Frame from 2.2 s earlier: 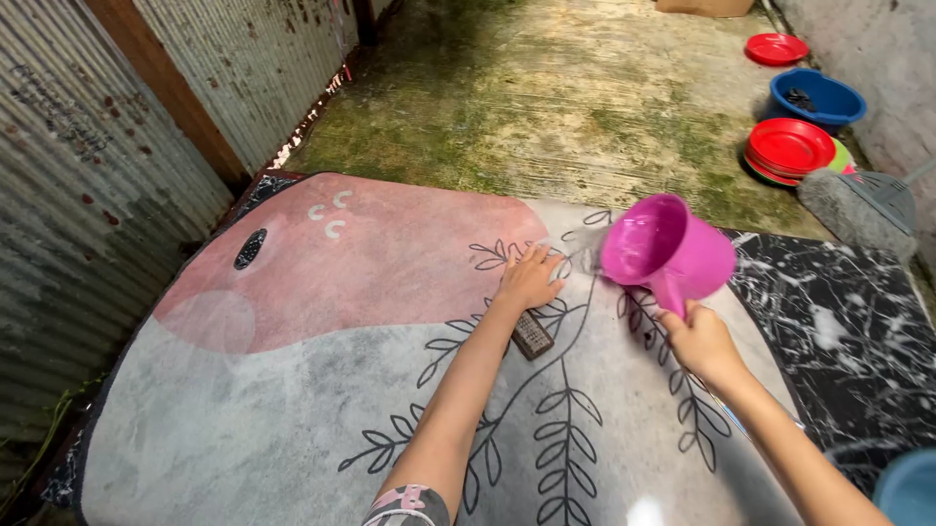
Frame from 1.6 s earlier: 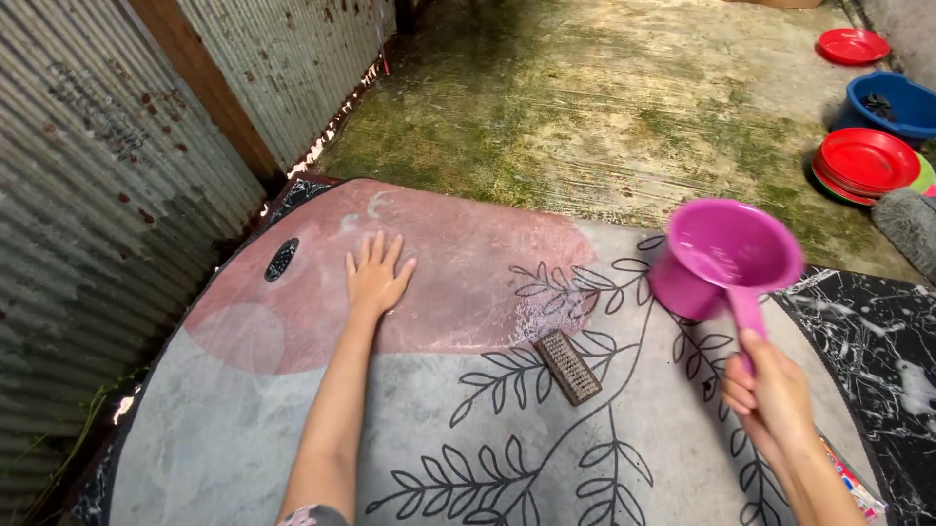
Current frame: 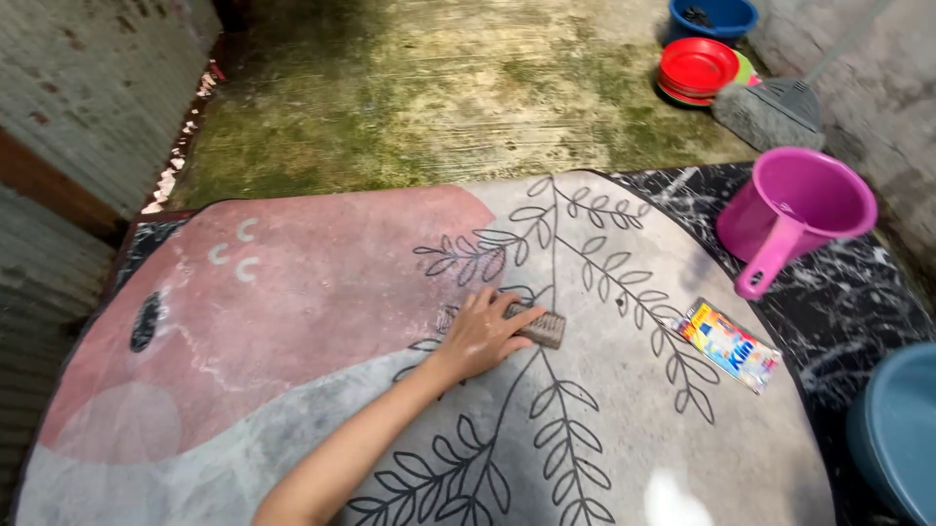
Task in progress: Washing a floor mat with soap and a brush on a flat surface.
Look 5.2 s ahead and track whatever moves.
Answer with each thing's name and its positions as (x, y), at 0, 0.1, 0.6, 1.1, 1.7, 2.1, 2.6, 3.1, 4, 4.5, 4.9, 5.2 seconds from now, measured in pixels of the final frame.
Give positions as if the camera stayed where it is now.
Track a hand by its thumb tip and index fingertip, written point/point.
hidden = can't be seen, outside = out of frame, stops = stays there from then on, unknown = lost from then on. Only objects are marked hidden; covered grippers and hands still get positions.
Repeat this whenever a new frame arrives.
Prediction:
wooden scrub brush: (532, 324) (577, 328) (638, 437) (622, 477) stops
Klin detergent sachet: (730, 345) (730, 345) (732, 366) (673, 378) (545, 340) (529, 323) (565, 378) (509, 372) (523, 361) (538, 357) stops
left hand: (529, 347)/(543, 310) (572, 350)/(573, 312) (608, 427)/(609, 382) (596, 356)/(577, 312) (538, 330)/(529, 332) (536, 334)/(530, 337) (516, 328)/(511, 332) (486, 311)/(487, 316) (482, 307)/(481, 312) (523, 323)/(518, 330) (515, 323)/(528, 323) (530, 335)/(532, 328)

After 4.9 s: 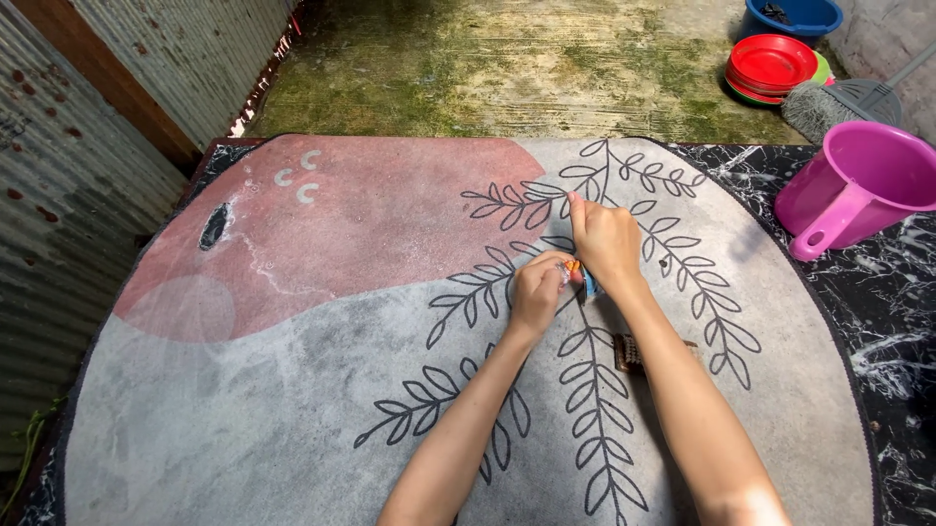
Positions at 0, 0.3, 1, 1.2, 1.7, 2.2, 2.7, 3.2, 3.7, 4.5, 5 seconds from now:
Klin detergent sachet: (582, 278) (580, 283) (580, 273) (580, 270) (581, 263) (590, 253) (567, 273) (564, 275) (561, 270) (572, 264) (560, 274)
torn-off sachet strip: hidden hidden hidden hidden hidden (511, 252) (481, 265) stops
left hand: (558, 268)/(569, 271) (570, 282)/(572, 278) (582, 282)/(570, 296) (585, 278)/(574, 293) (589, 287)/(579, 296) (508, 257)/(502, 249) (563, 345)/(573, 312) (557, 338)/(566, 311) (568, 317)/(573, 289) (584, 291)/(576, 257) (554, 304)/(527, 267)
right hand: (570, 194)/(579, 223) (553, 212)/(571, 237) (552, 213)/(571, 241) (558, 200)/(572, 230) (566, 160)/(574, 187) (601, 179)/(615, 200) (597, 324)/(582, 298) (580, 351)/(576, 317) (585, 356)/(575, 322) (591, 352)/(577, 317) (577, 268)/(604, 224)

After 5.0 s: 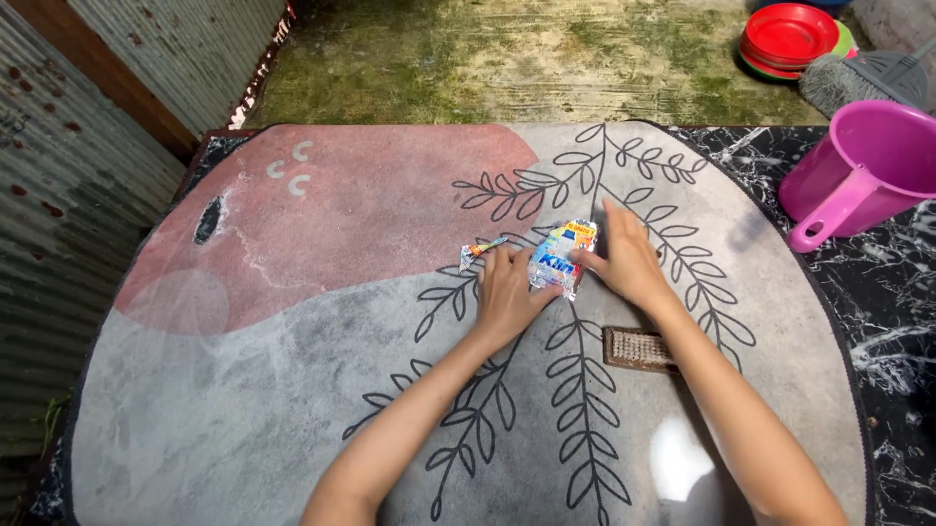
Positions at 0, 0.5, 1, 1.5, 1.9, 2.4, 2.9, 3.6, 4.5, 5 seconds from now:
wooden scrub brush: (643, 349) (643, 349) (643, 349) (643, 349) (643, 349) (643, 349) (677, 292) (645, 189) (567, 176) (445, 206)
Klin detergent sachet: (562, 259) (607, 275) (604, 270) (602, 274) (598, 267) (821, 295) (829, 311) (829, 311) hidden hidden
round pink and grey leaf-print floor mat: (442, 285) (442, 285) (442, 285) (442, 285) (442, 285) (442, 285) (442, 285) hidden hidden (447, 324)
left hand: (555, 290)/(527, 252) (571, 291)/(574, 268) (576, 328)/(582, 300) (547, 303)/(549, 284) (497, 245)/(492, 240) (773, 243)/(744, 202) (189, 311)/(128, 289) unknown
right hand: (577, 253)/(605, 207) (629, 268)/(652, 265) (589, 310)/(605, 269) (588, 316)/(594, 275) (615, 264)/(647, 234) (811, 316)/(880, 288) (667, 330)/(699, 302) (614, 196)/(627, 189) (575, 202)/(576, 189) (467, 220)/(467, 217)

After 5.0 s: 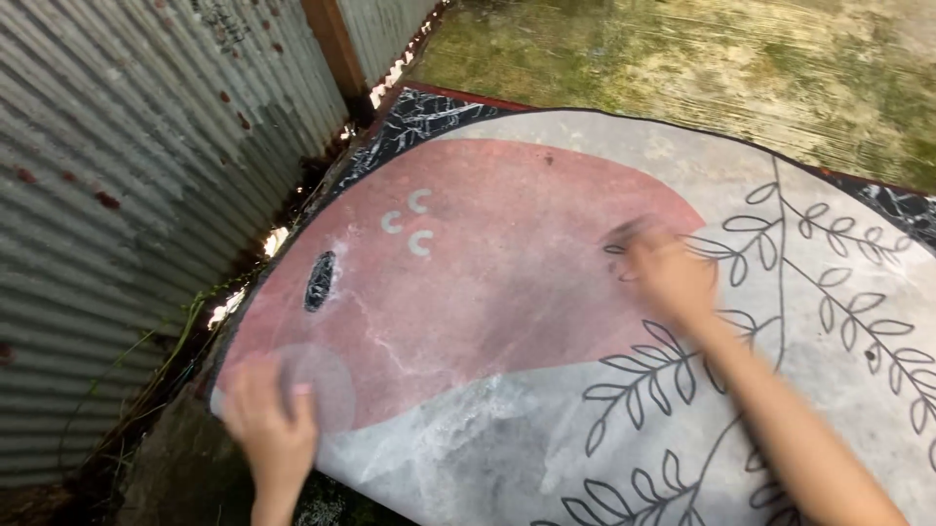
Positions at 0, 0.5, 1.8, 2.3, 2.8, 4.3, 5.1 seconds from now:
wooden scrub brush: (636, 244) (544, 235) (306, 299) (384, 256) (441, 201) (555, 238) (778, 192)
round pink and grey leaf-print floor mat: (600, 376) (600, 376) (600, 376) (600, 376) (600, 376) (621, 407) (619, 402)
left hand: (309, 390)/(280, 357) (381, 383)/(351, 347) (326, 386)/(261, 364) (346, 370)/(311, 339) (379, 305)/(345, 271) (346, 242)/(335, 258) (342, 247)/(334, 259)
right hand: (638, 259)/(635, 253) (537, 251)/(540, 232) (327, 290)/(313, 273) (400, 250)/(398, 231) (448, 196)/(457, 179) (570, 246)/(581, 233) (741, 176)/(758, 177)

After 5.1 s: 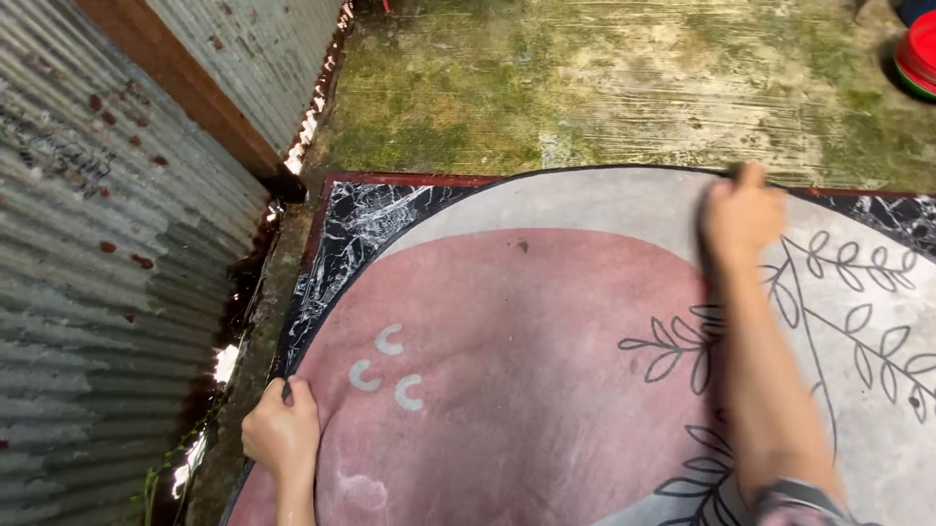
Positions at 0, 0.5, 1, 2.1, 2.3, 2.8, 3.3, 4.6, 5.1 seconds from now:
wooden scrub brush: (740, 190) (699, 205) (809, 240) (513, 343) (596, 351) (629, 389) (616, 413) (659, 382) (696, 377)
left hand: (293, 378)/(288, 392) (290, 379)/(285, 393) (284, 374)/(281, 394) (266, 375)/(257, 374) (487, 393)/(465, 360) (647, 412)/(634, 365) (571, 404)/(573, 358) (597, 354)/(597, 326) (665, 372)/(684, 338)
right hand: (698, 181)/(715, 177) (661, 212)/(667, 200) (768, 256)/(775, 248) (517, 368)/(513, 322) (592, 376)/(608, 332) (701, 332)/(697, 330) (724, 355)/(716, 350) (756, 359)/(758, 358) (778, 356)/(775, 356)

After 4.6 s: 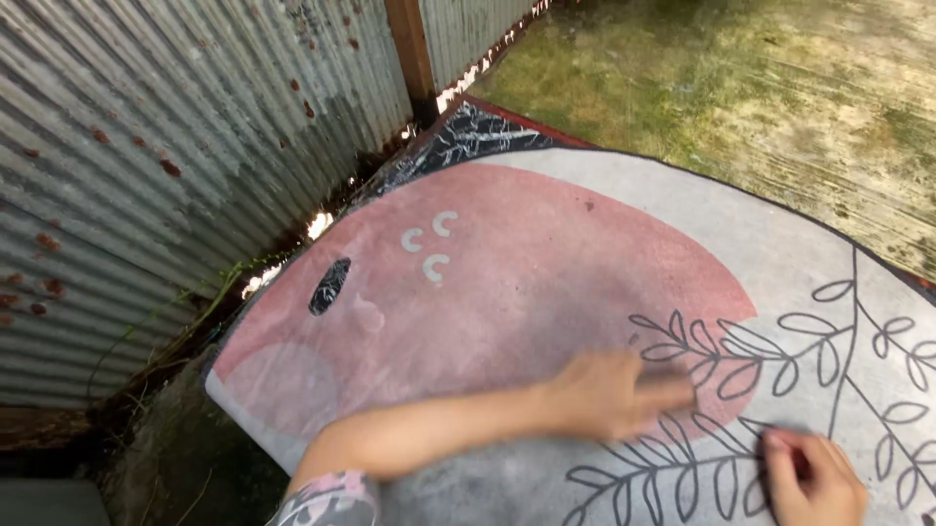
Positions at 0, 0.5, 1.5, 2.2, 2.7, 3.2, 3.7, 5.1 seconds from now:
wooden scrub brush: (652, 387) (689, 396) (632, 199) (756, 228) (928, 378) (919, 417) (928, 371) (909, 364)
left hand: (609, 336)/(621, 316) (662, 381)/(695, 358) (645, 226)/(651, 192) (771, 238)/(779, 223) (927, 412)/outside (905, 453)/outside (924, 409)/outside outside
right hand: (765, 430)/(768, 434) (789, 437)/(787, 439) (708, 451)/(726, 404) (717, 514)/(736, 460) outside/(697, 489) outside outside outside

